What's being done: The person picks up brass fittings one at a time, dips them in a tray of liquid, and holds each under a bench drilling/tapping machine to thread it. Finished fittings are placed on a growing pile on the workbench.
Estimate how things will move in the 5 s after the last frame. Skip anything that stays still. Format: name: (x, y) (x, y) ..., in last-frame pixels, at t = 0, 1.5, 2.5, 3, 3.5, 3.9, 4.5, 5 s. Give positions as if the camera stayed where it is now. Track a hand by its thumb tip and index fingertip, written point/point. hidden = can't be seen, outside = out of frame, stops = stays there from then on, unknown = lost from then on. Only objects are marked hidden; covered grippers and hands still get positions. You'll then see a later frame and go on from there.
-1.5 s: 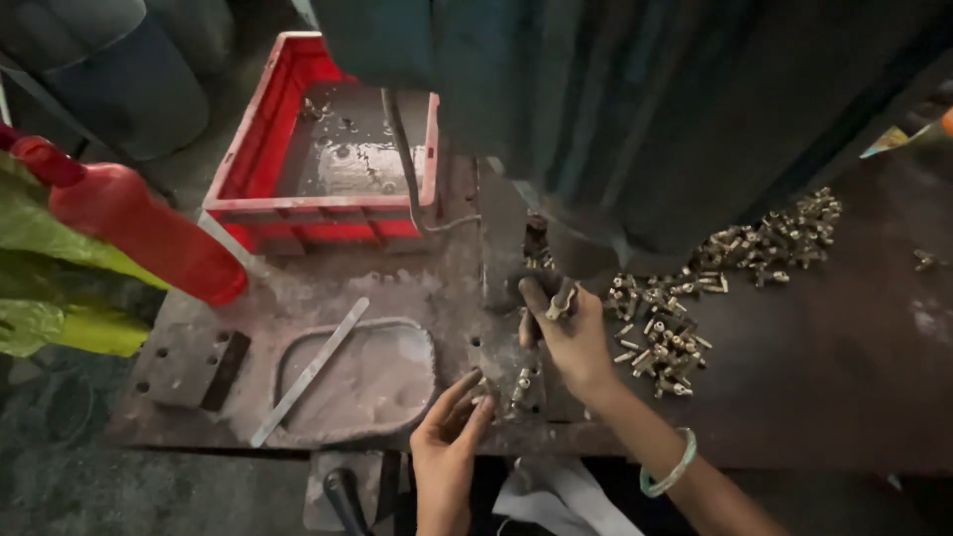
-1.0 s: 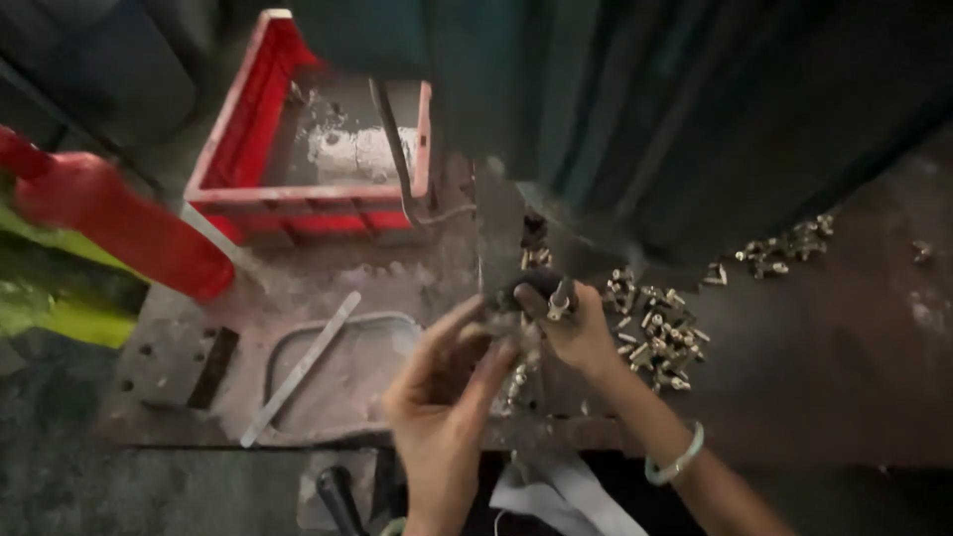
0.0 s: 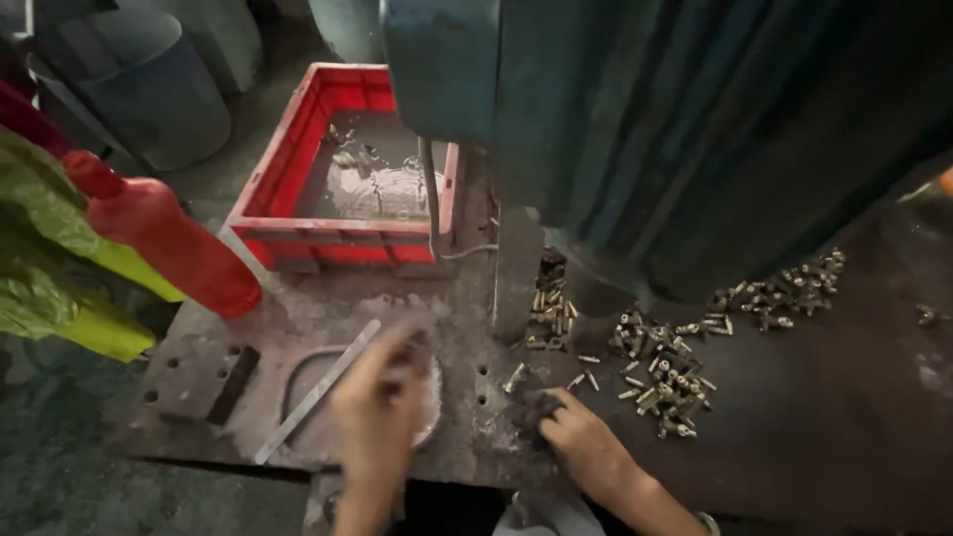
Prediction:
small dark rag: (535, 412) (540, 317) (567, 303) (559, 307) (552, 306) (554, 318) (559, 306) (554, 310)
brass valve fitting: (515, 378) (515, 378) (515, 378) (515, 378) (515, 378) (513, 369) (502, 416) (525, 352)
brass valve fitting: hidden (560, 330) (577, 317) (572, 319) (568, 321) (568, 333) (572, 321) (567, 324)
small brass pin: hidden hidden hidden (430, 405) (509, 421) hidden hidden hidden
left hand: (429, 368)/(421, 337) (622, 383)/(626, 352) (432, 435)/(457, 400) (414, 415)/(418, 404) (511, 445)/(504, 430) (509, 393)/(506, 367) (504, 420)/(492, 390) (517, 381)/(496, 338)
right hand: (554, 443)/(539, 430) (522, 328)/(550, 362) (537, 310)/(546, 329) (534, 309)/(543, 325) (529, 315)/(528, 316) (528, 317)/(528, 324) (535, 308)/(535, 319) (534, 320)/(541, 335)

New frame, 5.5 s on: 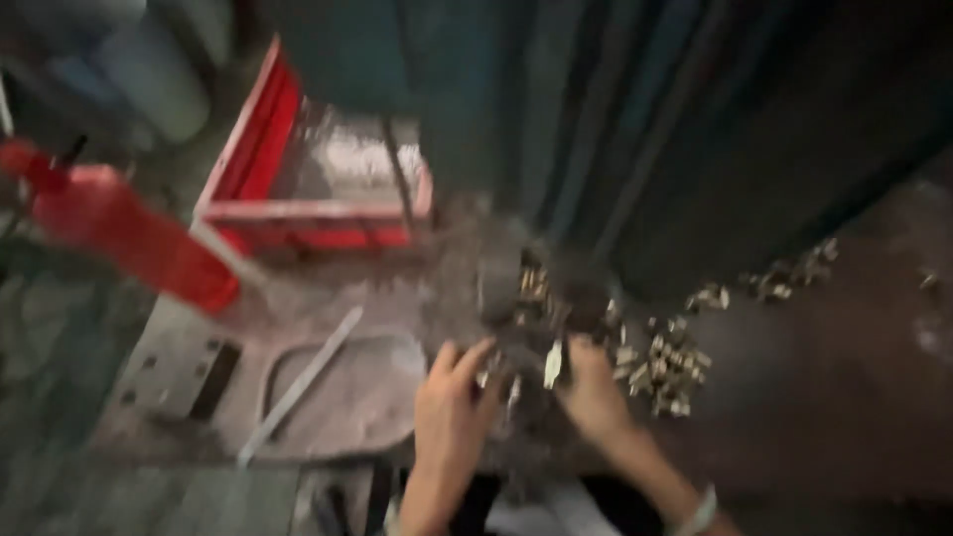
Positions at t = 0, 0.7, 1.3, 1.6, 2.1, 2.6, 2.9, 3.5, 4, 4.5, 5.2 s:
small dark rag: (567, 357) (563, 371) (577, 339) (576, 324) (574, 317) (571, 328) (576, 327) (579, 334) (577, 329) (579, 323) (579, 332)
brass valve fitting: (488, 368) (514, 377) hidden hidden hidden hidden hidden hidden hidden hidden hidden
brass valve fitting: (554, 363) (538, 378) (504, 365) (486, 359) (486, 359) (486, 359) (486, 359) (486, 359) (486, 359) (492, 379) (501, 408)
brass valve fitting: (514, 392) (534, 358) (556, 323) (548, 319) (544, 317) (546, 314) (549, 313) (553, 320) (551, 319) (555, 309) (557, 321)
small brass pin: hidden hidden hidden hidden hidden hidden hidden (428, 411) (495, 409) hidden hidden
left hand: (504, 382)/(498, 351) (536, 411)/(533, 372) (548, 350)/(514, 317) (553, 396)/(561, 377) (534, 419)/(538, 389) (566, 457)/(568, 433) (395, 433)/(412, 403) (416, 426)/(420, 411) (503, 433)/(496, 419) (489, 391)/(490, 349) (493, 417)/(478, 388)
right hand: (547, 362)/(546, 343) (557, 404)/(556, 385) (552, 356)/(547, 340) (551, 342)/(542, 339) (556, 335)/(547, 328) (550, 350)/(548, 338) (557, 336)/(550, 325) (558, 339)/(551, 335) (556, 339)/(547, 333) (558, 343)/(551, 325) (558, 347)/(549, 332)

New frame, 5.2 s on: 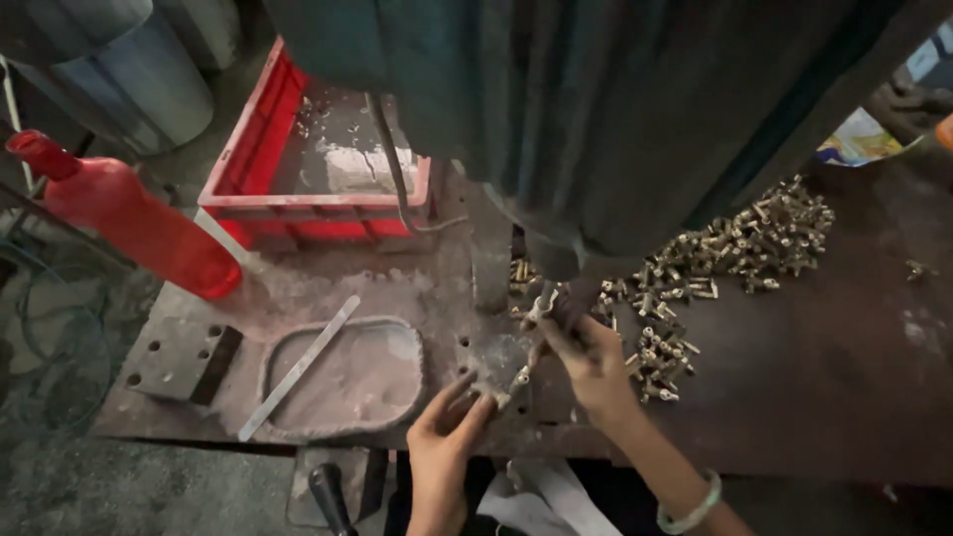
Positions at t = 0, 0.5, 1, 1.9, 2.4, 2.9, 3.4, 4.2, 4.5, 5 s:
flat metal spatula: (301, 368) (301, 368) (301, 368) (294, 375) (324, 388) (285, 402) (311, 402) (310, 408) (297, 431) (294, 402)
small dark rag: (566, 317) (561, 366) (601, 461) (442, 379) (434, 370) (438, 371) (436, 365) (434, 372) stops
brass valve fitting: (493, 396) (472, 368) hidden hidden hidden hidden hidden hidden hidden hidden
brass valve fitting: (542, 304) (533, 358) (502, 340) stops
left hand: (482, 401)/(468, 374) (487, 376)/(493, 348) (343, 340)/(335, 315) (294, 397)/(313, 355) (326, 408)/(344, 367) (281, 436)/(311, 388) (328, 411)/(348, 378) (315, 425)/(333, 387) (310, 444)/(331, 399) (292, 430)/(325, 383)
right hand: (545, 332)/(537, 317) (551, 378)/(547, 357) (582, 489)/(589, 466) (403, 430)/(445, 373) (398, 420)/(442, 372) (402, 420)/(446, 376) (407, 420)/(444, 373) (401, 423)/(445, 381) (402, 425)/(447, 384) (404, 424)/(440, 370)

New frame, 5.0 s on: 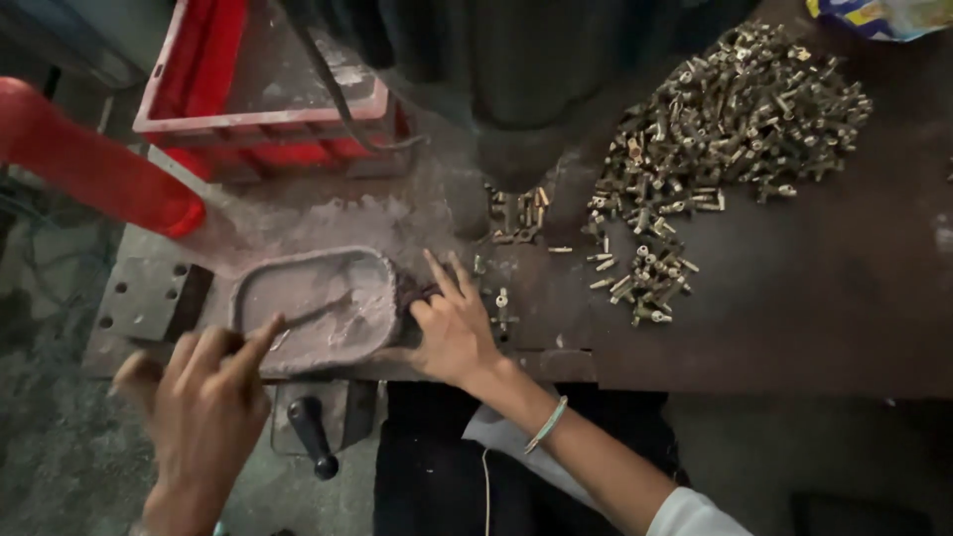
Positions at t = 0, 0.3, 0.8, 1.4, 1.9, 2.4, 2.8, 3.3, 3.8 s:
flat metal spatula: (253, 337) (278, 292) (255, 342) (270, 318) (268, 353) (229, 368) (271, 303) stops
small dark rag: (415, 301) (416, 297) (414, 300) (415, 299) (414, 297) (413, 298) (415, 311) (573, 304) (628, 344)
left hand: (257, 364)/(286, 316) (298, 309)/(322, 281) (268, 355)/(296, 321) (273, 336)/(297, 303) (278, 370)/(300, 331) (226, 401)/(225, 365) (272, 338)/(269, 291) (482, 298)/(478, 256) (545, 320)/(554, 303)
right hand: (379, 354)/(417, 299) (377, 352)/(424, 308) (378, 353)/(424, 309) (377, 356)/(423, 312) (377, 354)/(421, 304) (375, 355)/(423, 312) (400, 357)/(432, 320) (579, 319)/(568, 288) (615, 342)/(613, 319)

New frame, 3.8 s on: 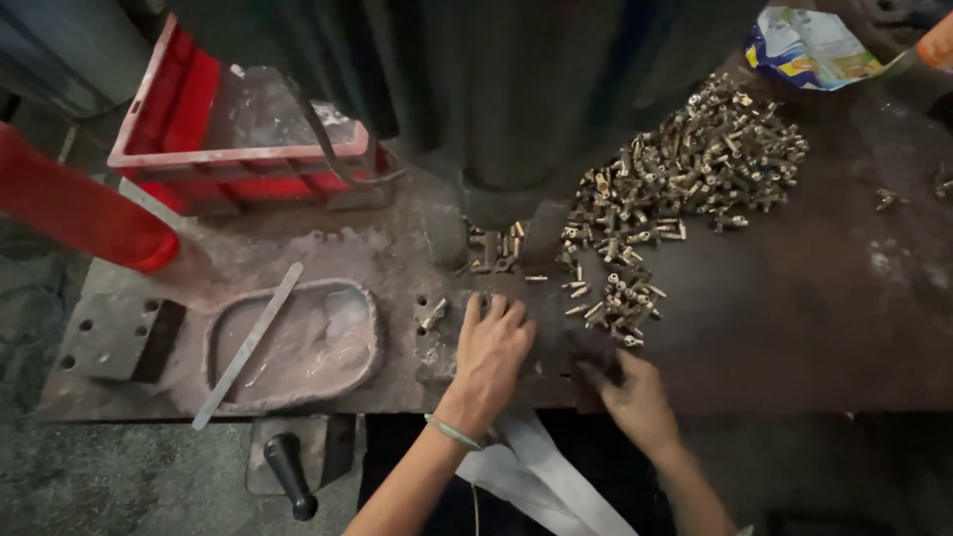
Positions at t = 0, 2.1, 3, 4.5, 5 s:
small dark rag: (597, 368) (508, 262) (516, 274) (511, 267) (513, 279)
left hand: (518, 348)/(526, 330) (543, 304)/(550, 283) (340, 348)/(342, 334) (483, 391)/(477, 290) (470, 341)/(458, 305)
right hand: (585, 367)/(582, 344) (490, 268)/(502, 249) (490, 285)/(484, 271) (492, 278)/(482, 272) (486, 279)/(476, 269)

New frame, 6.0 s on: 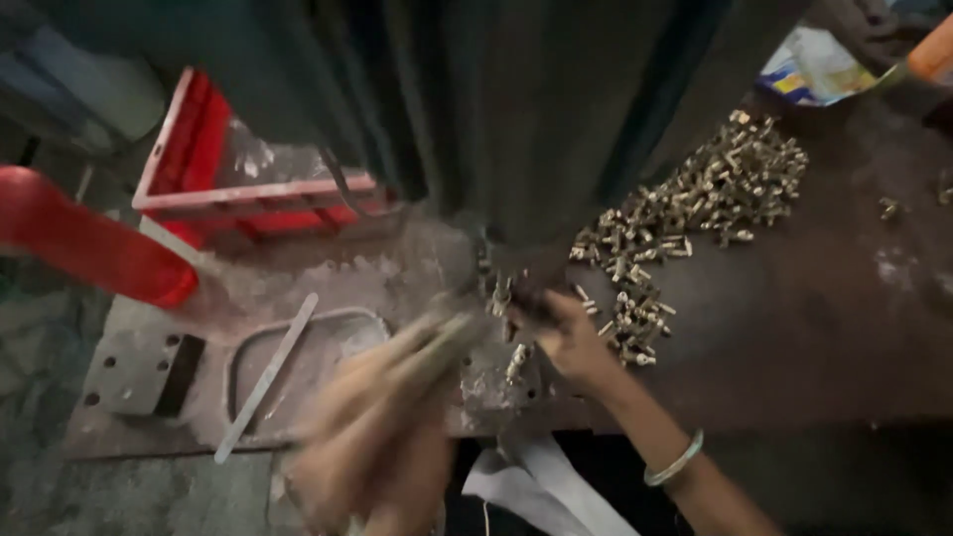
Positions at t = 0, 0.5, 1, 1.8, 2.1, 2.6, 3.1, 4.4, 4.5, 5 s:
small dark rag: (535, 308) (541, 369) (536, 356) (531, 303) (516, 292) (505, 283) (493, 264) (476, 268) stops
brass valve fitting: (462, 320) (484, 365) hidden hidden hidden hidden hidden hidden hidden hidden
brass valve fitting: (500, 299) (508, 330) hidden hidden hidden hidden (515, 332) hidden hidden hidden
brass valve fitting: (517, 363) (512, 358) (507, 353) (512, 278) (503, 280) (502, 273) (529, 271) (477, 295) stops
brass valve fitting: hidden hidden hidden hidden hidden (590, 338) (546, 363) (482, 378) stops
small brass pin: hidden hidden hidden hidden hidden hidden hidden (361, 377) (371, 374) (444, 399)
left hand: (456, 350)/(440, 312) (505, 373)/(499, 357) (443, 361)/(445, 331) (498, 325)/(492, 297) (559, 311)/(573, 277) (575, 370)/(559, 340) (526, 399)/(548, 363) (354, 389)/(360, 370) (361, 384)/(366, 370) (442, 414)/(441, 401)
right hand: (516, 316)/(507, 311) (548, 383)/(547, 362) (530, 370)/(523, 352) (517, 316)/(511, 303) (516, 320)/(526, 285) (492, 319)/(512, 290) (477, 306)/(487, 301) (460, 280)/(480, 290) (456, 277)/(472, 291) (458, 277)/(472, 287)

